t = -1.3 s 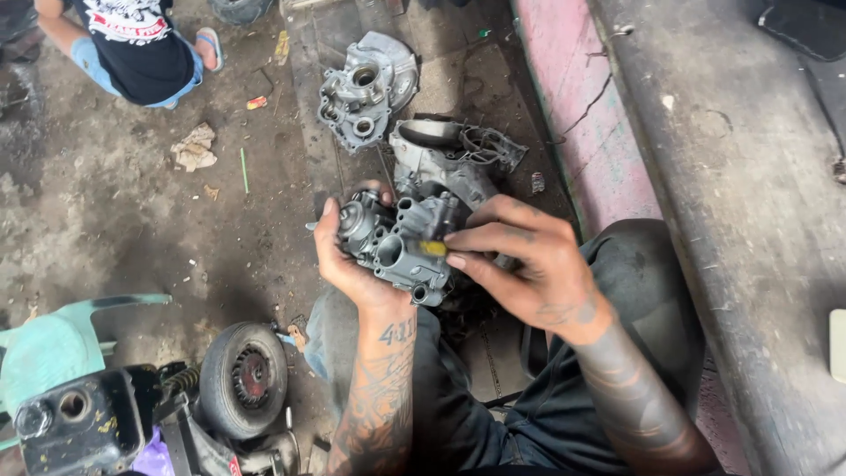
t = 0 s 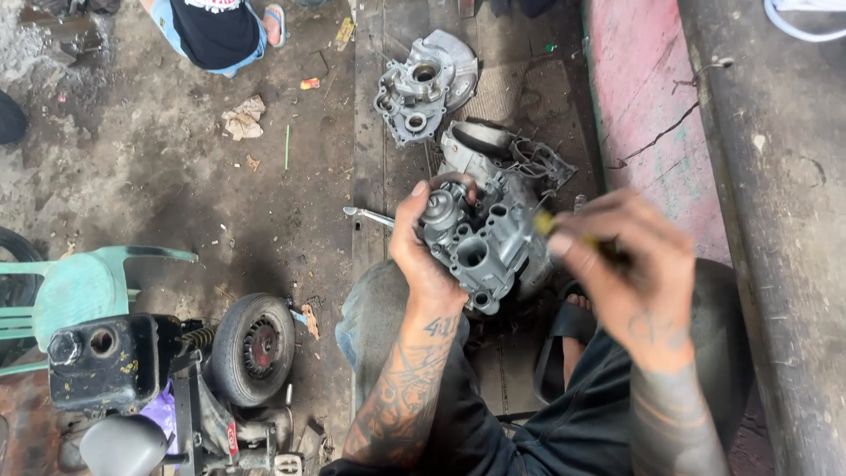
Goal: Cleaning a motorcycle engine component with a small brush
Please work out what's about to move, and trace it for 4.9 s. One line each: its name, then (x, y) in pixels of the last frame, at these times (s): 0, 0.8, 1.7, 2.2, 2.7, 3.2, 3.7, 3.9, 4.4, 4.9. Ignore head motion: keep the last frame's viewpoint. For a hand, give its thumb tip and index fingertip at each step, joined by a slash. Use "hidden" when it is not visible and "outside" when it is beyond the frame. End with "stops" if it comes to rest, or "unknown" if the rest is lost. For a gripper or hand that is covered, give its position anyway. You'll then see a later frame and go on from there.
grey metal carburetor: (478, 239) (460, 221) (467, 226) (473, 224) (461, 231) (468, 240) (458, 236) (459, 234) (491, 230) (594, 203)
small yellow-handled brush: (588, 242) (568, 248) (596, 239) (602, 232) (582, 240) (559, 254) (600, 240) (572, 230) (534, 210) (552, 274)
left hand: (421, 188)/(466, 182) (407, 177)/(435, 173) (424, 176)/(446, 176) (427, 174)/(451, 172) (413, 195)/(435, 178) (429, 214)/(449, 189) (421, 205)/(439, 184) (451, 217)/(456, 189) (485, 223)/(485, 188) (532, 228)/(486, 158)
right hand: (549, 245)/(563, 235) (512, 263)/(509, 248) (524, 247)/(519, 246) (529, 261)/(535, 237) (520, 271)/(518, 255) (510, 290)/(514, 271) (552, 254)/(567, 249) (563, 243)/(550, 189) (504, 263)/(511, 193) (664, 210)/(608, 174)

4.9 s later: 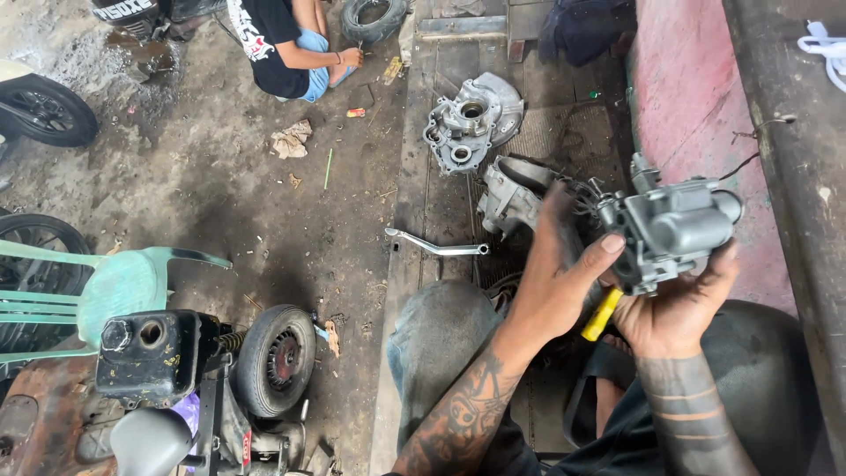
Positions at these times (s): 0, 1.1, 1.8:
grey metal carburetor: (665, 231) (554, 217) (570, 224)
small yellow-handled brush: (611, 299) (632, 283) (668, 253)
left hand: (619, 244)/(560, 183) (512, 207)/(525, 191) (519, 203)/(550, 182)
right hand: (734, 244)/(672, 208) (599, 287)/(612, 275) (599, 260)/(624, 255)

